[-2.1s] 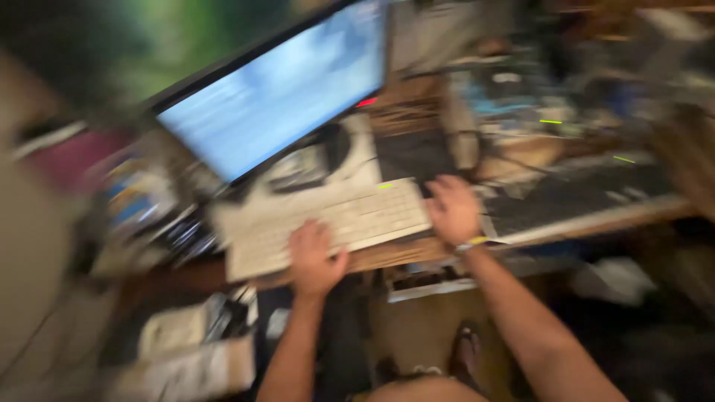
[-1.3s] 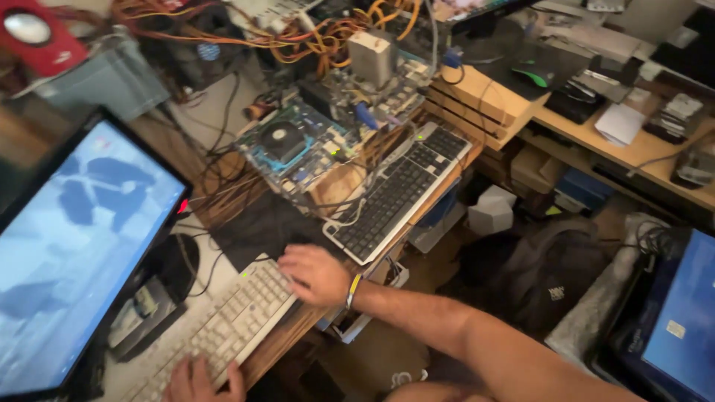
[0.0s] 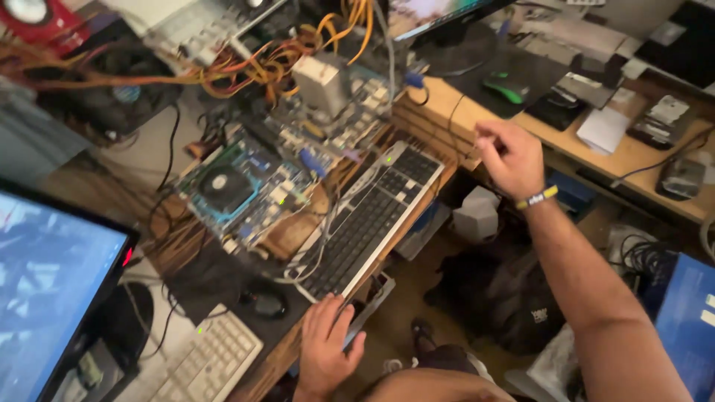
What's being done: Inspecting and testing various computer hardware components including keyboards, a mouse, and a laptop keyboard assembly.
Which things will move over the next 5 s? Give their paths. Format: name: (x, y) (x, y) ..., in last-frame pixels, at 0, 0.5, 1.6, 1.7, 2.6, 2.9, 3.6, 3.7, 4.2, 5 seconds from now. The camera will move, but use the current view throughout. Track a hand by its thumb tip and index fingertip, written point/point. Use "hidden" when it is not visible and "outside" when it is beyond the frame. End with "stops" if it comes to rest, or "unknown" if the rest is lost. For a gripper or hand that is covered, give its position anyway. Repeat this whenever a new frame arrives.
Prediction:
black and green mouse: (504, 87) (499, 88) (488, 80) (485, 74) (482, 84) stops
left hand: (361, 330)/(351, 309) (360, 294)/(345, 269) (355, 285)/(343, 262) (356, 285)/(342, 261) (355, 288)/(339, 264) (357, 288)/(340, 265) (360, 286)/(345, 264) stops
right hand: (479, 139)/(477, 129) (489, 94)/(493, 71) (481, 85)/(483, 64) (476, 81)/(478, 59) (475, 88)/(472, 72) (475, 88)/(472, 72) (478, 88)/(475, 73) stops

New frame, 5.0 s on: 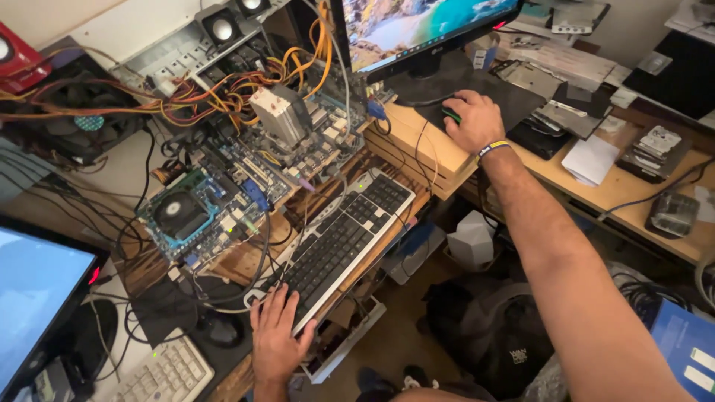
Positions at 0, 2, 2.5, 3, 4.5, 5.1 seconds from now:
right hand: (448, 119)/(445, 103) (417, 114)/(410, 92) (412, 150)/(413, 132) (387, 215)/(397, 188) (387, 239)/(385, 207) (393, 251)/(389, 226)

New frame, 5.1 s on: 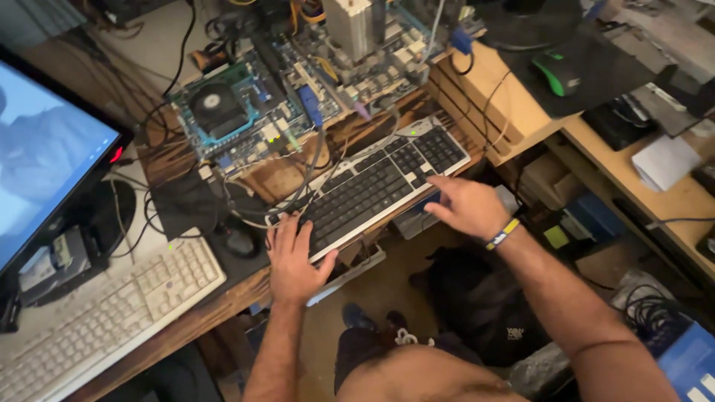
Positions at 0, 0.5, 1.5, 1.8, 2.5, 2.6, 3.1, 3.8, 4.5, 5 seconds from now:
right hand: (426, 206)/(428, 178) (423, 209)/(426, 177) (425, 202)/(431, 173) (425, 202)/(431, 172) (426, 203)/(431, 173) (426, 203)/(431, 172) (359, 252)/(346, 225) (220, 277)/(202, 249) (231, 246)/(218, 226) (231, 251)/(219, 230)

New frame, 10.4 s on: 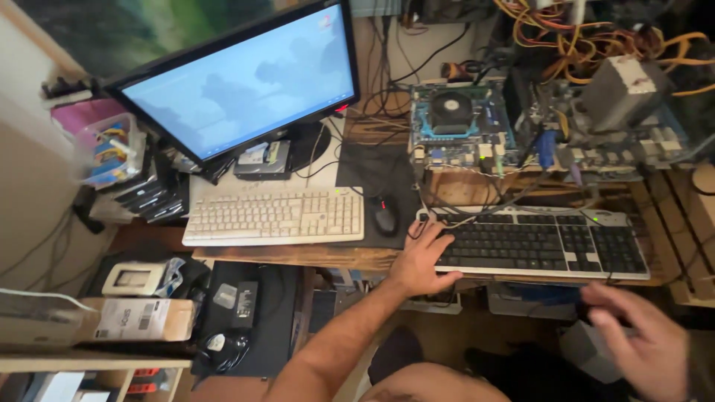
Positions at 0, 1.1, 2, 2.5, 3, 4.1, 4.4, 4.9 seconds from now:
left hand: (460, 274)/(452, 238) (465, 269)/(457, 235) (455, 271)/(448, 237) (452, 271)/(444, 236) (449, 270)/(443, 234) (476, 284)/(476, 255) (516, 292)/(523, 265) (560, 278)/(555, 225)
right hand: (592, 313)/(590, 288) (626, 292)/(639, 277) outside outside outside outside outside outside

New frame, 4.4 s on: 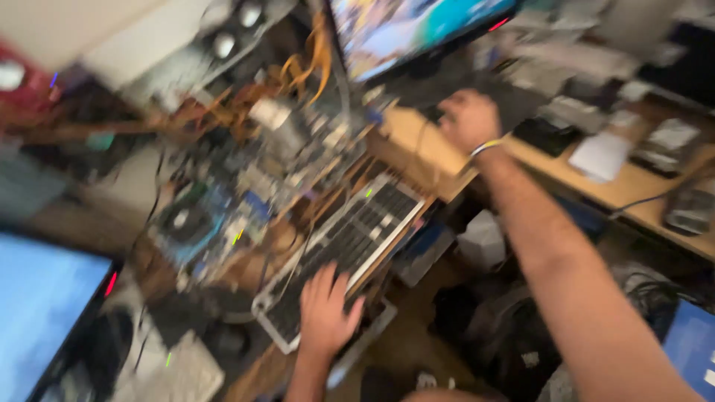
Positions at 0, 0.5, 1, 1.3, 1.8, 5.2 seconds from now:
left hand: (359, 300)/(345, 277) (381, 256)/(348, 223) (394, 245)/(352, 206) (399, 250)/(355, 202) (397, 251)/(355, 202) (387, 239)/(352, 198)

